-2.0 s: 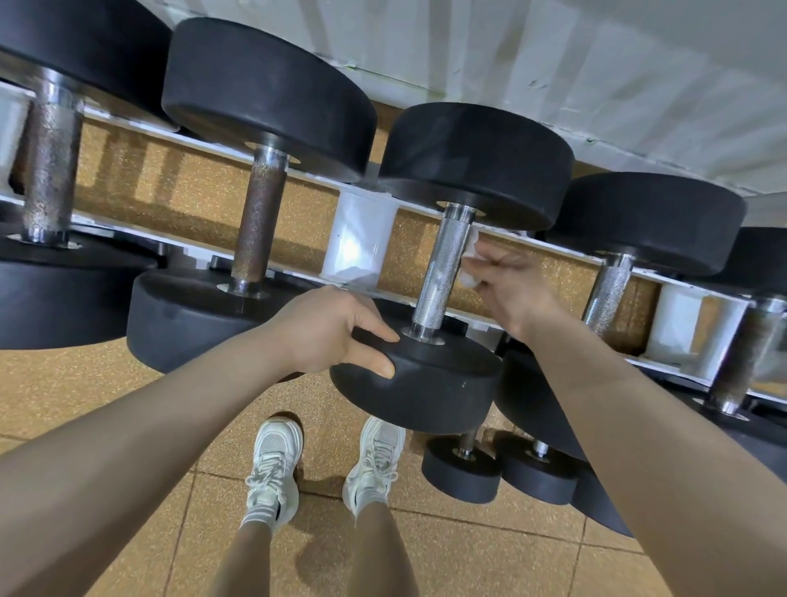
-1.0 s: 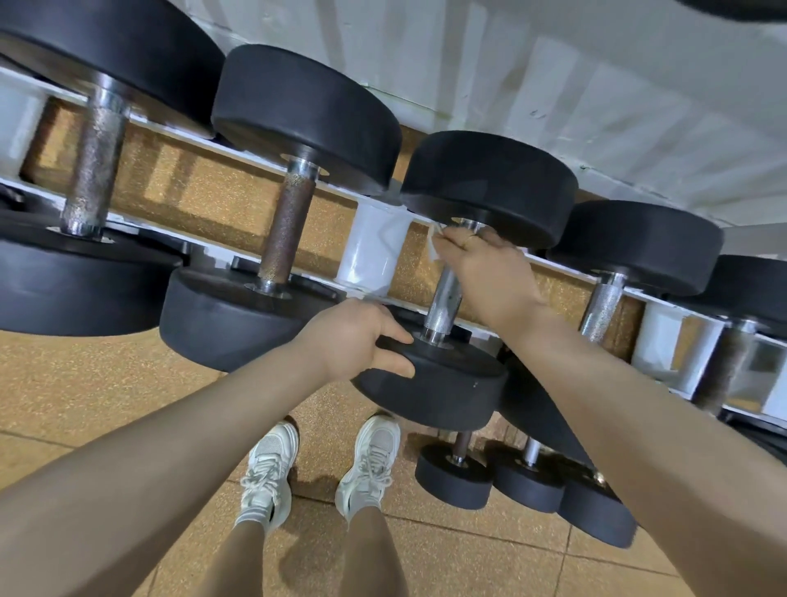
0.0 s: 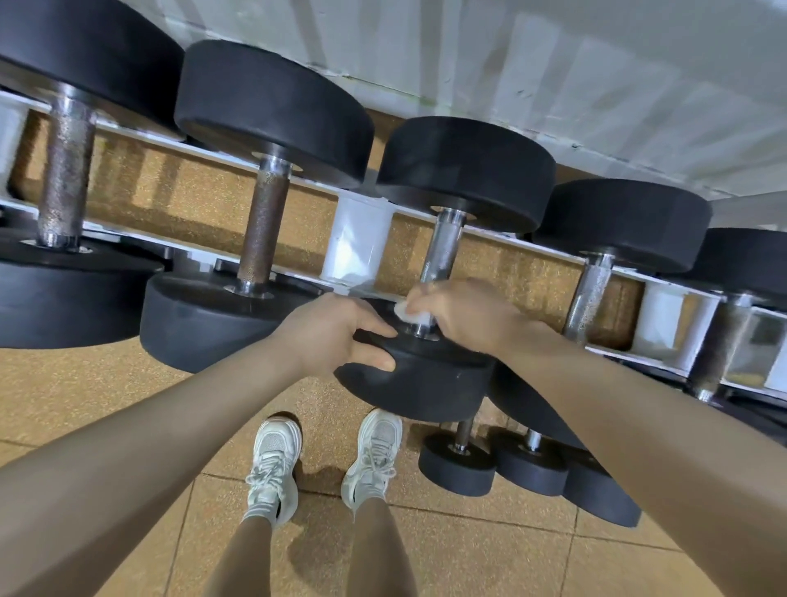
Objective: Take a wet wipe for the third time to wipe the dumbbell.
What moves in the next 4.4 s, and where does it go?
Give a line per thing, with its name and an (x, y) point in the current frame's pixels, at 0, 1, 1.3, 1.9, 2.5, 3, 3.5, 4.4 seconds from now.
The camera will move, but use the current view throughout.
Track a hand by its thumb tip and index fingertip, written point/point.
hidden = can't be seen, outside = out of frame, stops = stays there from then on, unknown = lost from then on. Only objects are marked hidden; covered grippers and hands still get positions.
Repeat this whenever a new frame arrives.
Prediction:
crumpled white wet wipe: (411, 313) (462, 247) (444, 321) (463, 320) (730, 439) (719, 405) (583, 282) (568, 346)
left hand: (394, 366)/(398, 328) (396, 366)/(398, 332) (389, 366)/(393, 330) (393, 367)/(393, 314) (556, 430)/(549, 398) (619, 436)/(607, 398) (578, 397)/(570, 373) (577, 393)/(570, 371)
right hand: (436, 305)/(400, 299) (456, 252)/(454, 229) (456, 325)/(450, 332) (473, 324)/(466, 303) (758, 449)/(718, 439) (756, 405)/(712, 381) (605, 289)/(592, 271) (574, 350)/(556, 347)

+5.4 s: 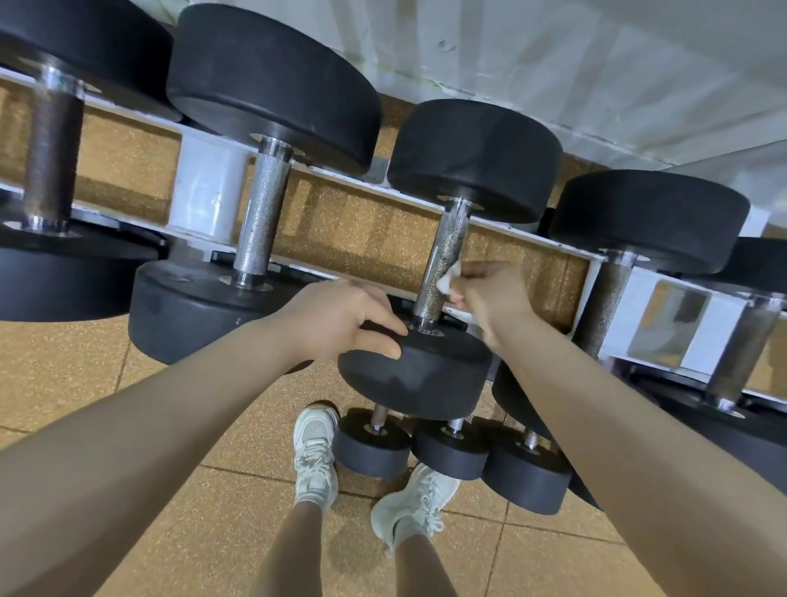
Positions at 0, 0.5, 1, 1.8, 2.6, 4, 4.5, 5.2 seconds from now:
crumpled white wet wipe: (449, 279) (440, 253) (442, 231) (454, 226) (456, 284) (465, 269) (473, 253) (484, 229)
right hand: (453, 286)/(442, 280) (446, 240)/(452, 246) (459, 233)/(449, 216) (462, 223)/(460, 224) (457, 283)/(448, 283) (472, 263)/(462, 279) (416, 291)/(405, 284) (489, 247)/(485, 228)

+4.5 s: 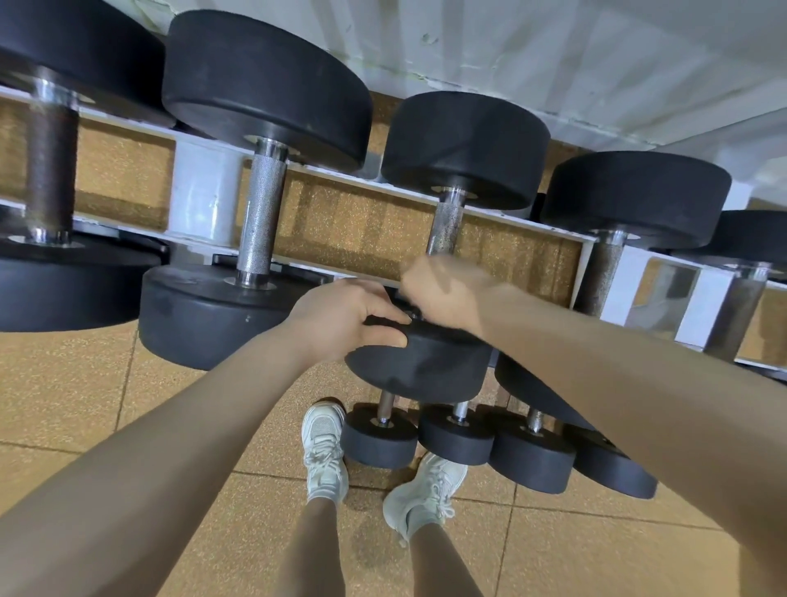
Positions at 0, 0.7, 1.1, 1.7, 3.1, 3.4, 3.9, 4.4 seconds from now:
crumpled white wet wipe: (470, 241) (479, 217) (458, 237) (421, 257) (724, 391) (671, 333) (591, 292) (600, 262)
left hand: (405, 340)/(414, 317) (405, 339)/(416, 318) (405, 340)/(416, 317) (406, 338)/(415, 317) (619, 406)/(622, 346) (603, 387)/(598, 337) (633, 406)/(590, 360) (623, 395)/(593, 360)
right hand: (417, 282)/(406, 276) (485, 235)/(479, 216) (454, 222)/(437, 220) (440, 259)/(422, 252) (745, 376)/(699, 374) (692, 321)/(661, 313) (602, 299)/(587, 286) (610, 270)/(596, 258)

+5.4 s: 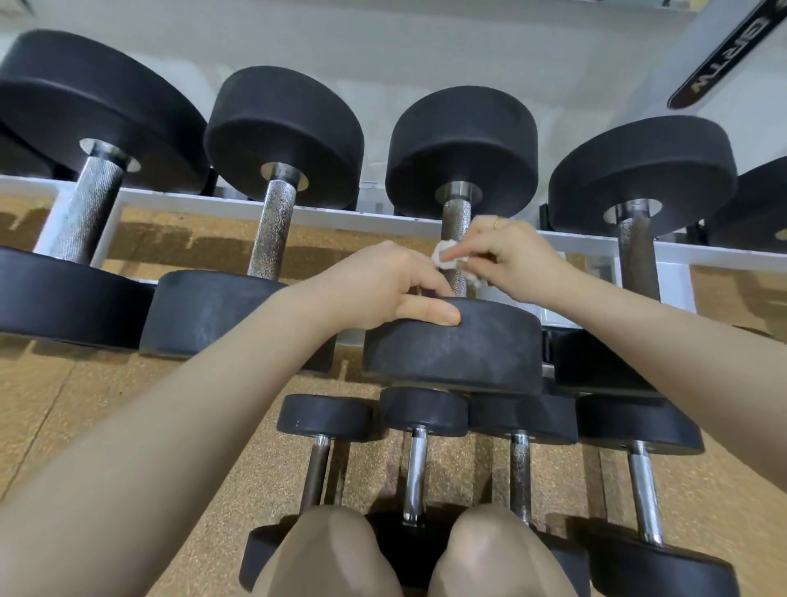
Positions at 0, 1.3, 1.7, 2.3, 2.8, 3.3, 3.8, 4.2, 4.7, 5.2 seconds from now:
crumpled white wet wipe: (446, 256) (476, 245) (476, 234) (436, 232) (424, 229) (488, 235) (487, 239) (476, 280) (483, 261) (478, 271)
left hand: (461, 315)/(455, 307) (456, 314)/(455, 309) (455, 313)/(458, 307) (415, 330)/(433, 302) (417, 333)/(432, 298) (439, 360)/(458, 288) stops
right hand: (463, 261)/(443, 254) (470, 236)/(469, 227) (478, 229)/(481, 220) (443, 220)/(431, 229) (447, 224)/(423, 229) (485, 240)/(474, 230) (483, 247)/(476, 233) (474, 293)/(469, 282) (475, 258)/(479, 250) (477, 281)/(471, 267)

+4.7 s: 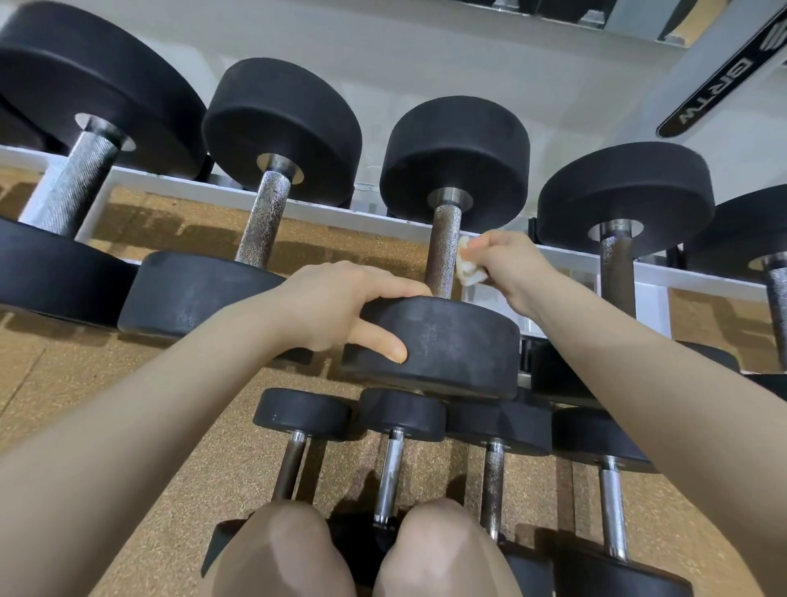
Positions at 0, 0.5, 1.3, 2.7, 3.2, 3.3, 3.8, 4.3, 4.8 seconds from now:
crumpled white wet wipe: (469, 267) (463, 276) (435, 289) outside outside (738, 276) (621, 274) (607, 260) (599, 260)
left hand: (413, 353)/(439, 288) (412, 353)/(442, 289) (411, 355)/(417, 299) (744, 396)/(680, 359) (737, 370)/(688, 304) (708, 358)/(661, 301) (667, 365)/(639, 331) (672, 361)/(641, 328) (676, 360)/(644, 329)
right hand: (462, 263)/(465, 256) (462, 286)/(456, 271) (445, 289)/(421, 291) outside outside/(784, 248) (740, 265)/(738, 259) (632, 273)/(609, 273) (637, 261)/(606, 253) (620, 250)/(596, 255)

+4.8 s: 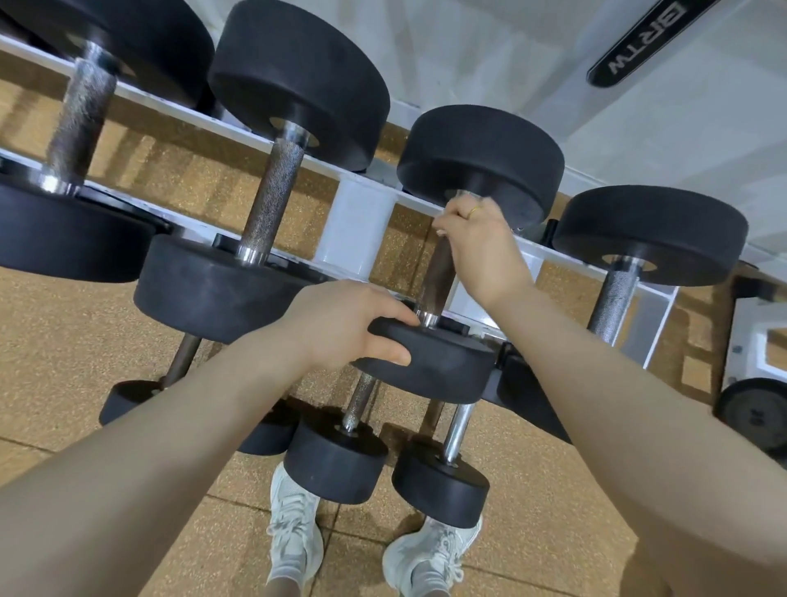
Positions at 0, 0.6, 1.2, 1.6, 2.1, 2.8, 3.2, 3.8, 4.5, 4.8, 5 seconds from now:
crumpled white wet wipe: (440, 230) (436, 255) (461, 305) (479, 236) (480, 222) (425, 260) (430, 214) (442, 245) (476, 242) (471, 252) (483, 219)
left hand: (417, 350)/(426, 313) (414, 350)/(425, 310) (413, 351)/(424, 312) (413, 352)/(424, 313) (414, 351)/(425, 313) (413, 352)/(415, 313) (411, 355)/(404, 314) stops
right hand: (459, 225)/(444, 223) (444, 265)/(437, 266) (452, 291)/(458, 281) (474, 238)/(476, 227) (485, 218)/(482, 212) (442, 279)/(411, 272) (455, 255)/(446, 256) (449, 247)/(452, 247) (466, 248)/(469, 235) (461, 251)/(458, 249) (467, 229)/(469, 216)

